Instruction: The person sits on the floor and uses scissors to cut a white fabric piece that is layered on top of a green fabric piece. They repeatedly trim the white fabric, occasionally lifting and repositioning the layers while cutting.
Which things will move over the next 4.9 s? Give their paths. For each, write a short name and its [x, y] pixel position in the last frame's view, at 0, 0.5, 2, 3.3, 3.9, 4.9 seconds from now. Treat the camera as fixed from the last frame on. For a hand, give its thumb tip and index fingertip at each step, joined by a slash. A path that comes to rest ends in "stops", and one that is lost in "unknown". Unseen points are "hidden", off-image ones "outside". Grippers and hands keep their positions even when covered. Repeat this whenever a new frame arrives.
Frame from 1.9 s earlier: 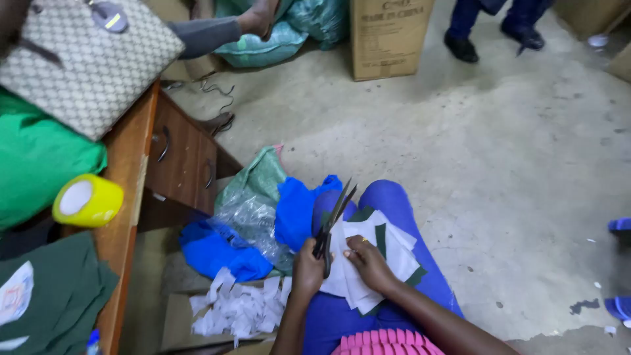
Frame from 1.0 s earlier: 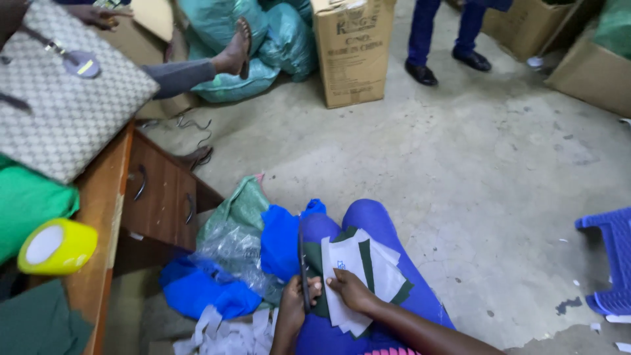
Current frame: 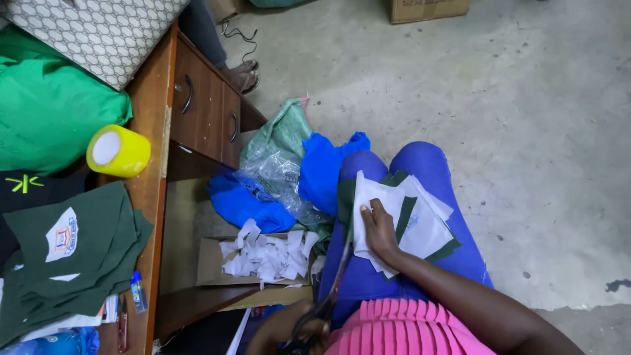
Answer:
black-handled scissors: [334, 291] [339, 296] [348, 236] [312, 189] [302, 183] [316, 201]
green fabric piece with embroidered logo: [373, 212] [369, 211] [368, 210] [360, 216] [347, 215] [360, 234]
white backing fabric piece: [377, 209] [377, 208] [377, 207] [363, 210] [349, 212] [358, 218]
left hand: [326, 332]/[321, 341] [328, 333]/[318, 344] [350, 265]/[354, 274] [329, 191]/[326, 197] [322, 195]/[316, 189] [330, 217]/[323, 216]
right hand: [363, 205]/[372, 218] [362, 205]/[371, 216] [357, 212]/[358, 213] [352, 223]/[347, 219] [388, 196]/[379, 190] [362, 226]/[359, 222]

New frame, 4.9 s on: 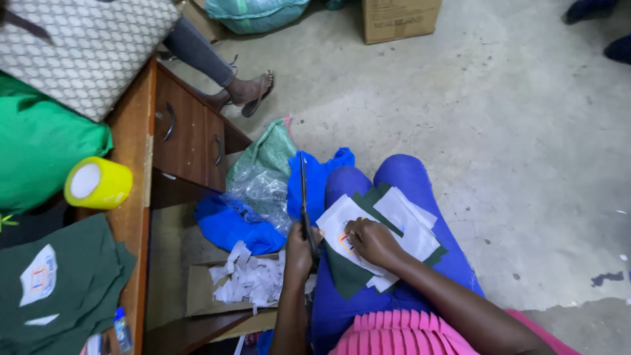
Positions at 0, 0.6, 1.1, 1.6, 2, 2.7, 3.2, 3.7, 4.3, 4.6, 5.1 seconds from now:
black-handled scissors: [305, 215] [337, 211] [320, 294] [317, 275] [323, 262] [333, 246] [284, 229] [347, 195] [369, 197] [349, 184] [356, 212]
green fabric piece with embroidered logo: [350, 245] [356, 245] [357, 246] [356, 248] [355, 249] [353, 248] [350, 250] [349, 248] [355, 249] [358, 243] [367, 245]
white backing fabric piece: [347, 229] [366, 235] [364, 236] [363, 235] [362, 237] [360, 237] [357, 239] [369, 250] [376, 254] [378, 244] [374, 261]
left hand: [319, 230]/[312, 229] [347, 236]/[340, 227] [306, 330]/[309, 340] [309, 304]/[312, 309] [317, 289]/[320, 297] [330, 271]/[330, 280] [295, 234]/[296, 239] [329, 214]/[328, 204] [358, 215]/[353, 204] [344, 208]/[341, 202] [353, 238]/[342, 231]
right hand: [351, 236]/[348, 233] [337, 226]/[349, 250] [345, 231]/[355, 243] [341, 235]/[362, 241] [341, 238]/[362, 244] [339, 247]/[361, 252] [344, 247]/[344, 252] [372, 250]/[366, 260] [373, 254]/[364, 253] [371, 231]/[366, 242] [359, 239]/[359, 247]

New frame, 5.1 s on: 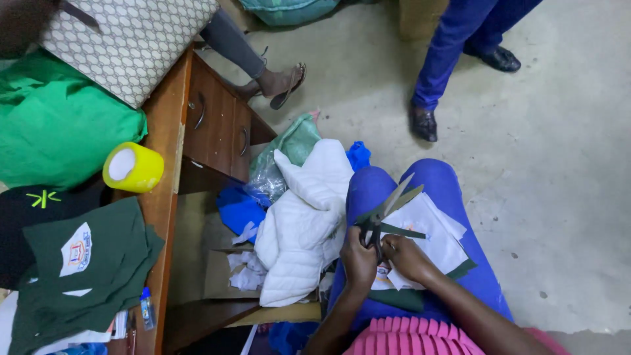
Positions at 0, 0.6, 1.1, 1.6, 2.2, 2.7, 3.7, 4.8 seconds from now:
black-handled scissors: [379, 216] [381, 222] [355, 227] [335, 290] [340, 282] [347, 271] [365, 200] [362, 198]
green fabric piece with embroidered logo: [388, 251] [392, 261] [384, 246] [375, 249] [373, 250] [372, 251] [368, 263] [382, 242]
white backing fabric piece: [394, 268] [396, 269] [386, 236] [380, 242] [381, 243] [382, 245] [390, 254] [384, 245]
left hand: [374, 242]/[363, 234] [382, 246]/[370, 240] [367, 255]/[360, 248] [327, 325]/[326, 332] [334, 317]/[335, 326] [338, 299]/[340, 308] [362, 227]/[356, 221] [372, 228]/[365, 224]
right hand: [380, 245]/[380, 253] [381, 247]/[383, 250] [372, 221]/[385, 232] [371, 236]/[388, 241] [370, 242]/[385, 248] [370, 248]/[385, 254] [389, 268]/[405, 265] [362, 246]/[375, 246]

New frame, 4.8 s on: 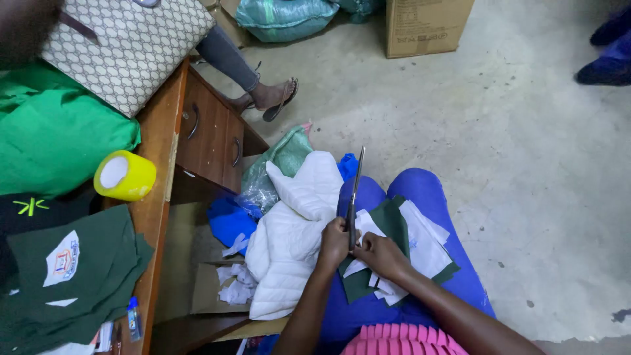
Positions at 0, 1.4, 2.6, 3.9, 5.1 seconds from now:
black-handled scissors: [353, 205] [353, 294] [361, 268] [357, 257] [354, 180]
green fabric piece with embroidered logo: [373, 248] [365, 232] stops
white backing fabric piece: [375, 251] [377, 229] [379, 231] [380, 232] [384, 240]
left hand: [362, 234]/[356, 231] [347, 333]/[348, 346] [366, 296]/[363, 310] [361, 276]/[357, 284] [360, 199]/[353, 196]
right hand: [353, 251]/[366, 252] [368, 216]/[375, 226] [369, 223]/[368, 229] [367, 227]/[371, 234] [376, 236]/[376, 242]

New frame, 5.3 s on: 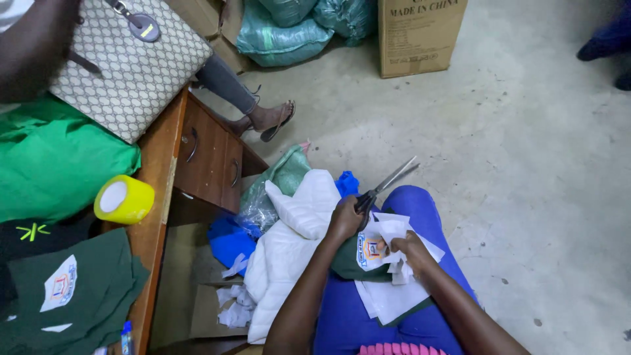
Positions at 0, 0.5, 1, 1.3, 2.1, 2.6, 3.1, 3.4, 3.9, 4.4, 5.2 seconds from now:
black-handled scissors: [375, 193] [380, 203] [353, 231] [347, 231] [351, 245] [346, 253] [324, 290] [322, 322] [333, 301] [334, 296] [321, 247]
green fabric piece with embroidered logo: [369, 251] [368, 254] [371, 281] [370, 284] [367, 280] [368, 273] [365, 269] [363, 265] [367, 266] [365, 266] [349, 252]
white backing fabric piece: [396, 248] [397, 255] [398, 260] [397, 273] [381, 292] [378, 283] [378, 279] [378, 281] [382, 285] [379, 286] [393, 272]
left hand: [363, 212]/[359, 205] [362, 221]/[361, 214] [344, 257]/[341, 251] [340, 258]/[337, 248] [357, 275]/[354, 266] [352, 282]/[348, 271] [326, 319]/[326, 323] outside [327, 331]/[328, 337] [330, 320]/[329, 331] [330, 259]/[326, 255]
right hand: [386, 248]/[385, 241] [393, 246]/[380, 243] [381, 241]/[395, 252] [386, 255]/[382, 250] [357, 261]/[365, 280] [358, 261]/[363, 264] [361, 266]/[372, 270] [359, 265]/[367, 273] [361, 266]/[367, 255] [358, 267]/[379, 265] [379, 254]/[384, 260]

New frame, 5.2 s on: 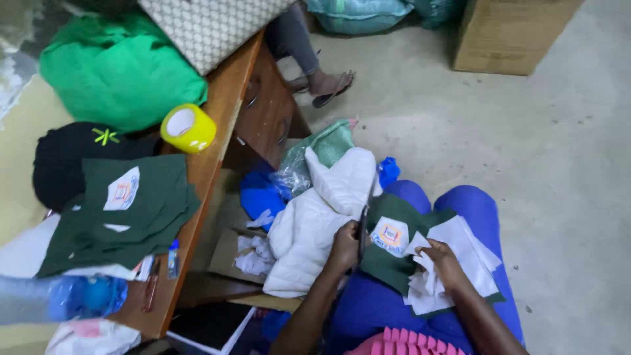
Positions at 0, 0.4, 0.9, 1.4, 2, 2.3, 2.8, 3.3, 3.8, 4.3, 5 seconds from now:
black-handled scissors: [363, 225] [252, 237] [83, 212] [359, 246] [336, 225] [321, 230] [232, 244] [240, 239] [334, 208] [397, 204] [372, 205]
green fabric piece with embroidered logo: [390, 237] [285, 217] [110, 196] stops
white backing fabric piece: [424, 268] [429, 261] [433, 252] [402, 251] [358, 257] [348, 260] [248, 253] stops
green fabric piece with white logo sheet: [457, 260] [457, 260] [457, 260] [457, 260] [457, 260] [457, 260] [457, 260] [457, 260] [427, 266] [422, 263] [412, 248]
left hand: [369, 239]/[366, 234] [273, 234]/[267, 233] [116, 219]/[98, 234] [381, 262]/[377, 247] [363, 253]/[360, 235] [343, 244]/[334, 242] [244, 252]/[239, 256] [254, 243]/[238, 251] [347, 232]/[342, 227] [385, 229]/[383, 218] [378, 229]/[373, 224]
right hand: [419, 247]/[422, 254] [420, 249]/[416, 249] [423, 249]/[416, 244] [393, 231]/[387, 233] [353, 259]/[355, 224] [354, 267]/[359, 223] [399, 237]/[401, 220] [419, 243]/[414, 238] [450, 249]/[450, 237] [447, 252]/[447, 246] [431, 246]/[423, 248]

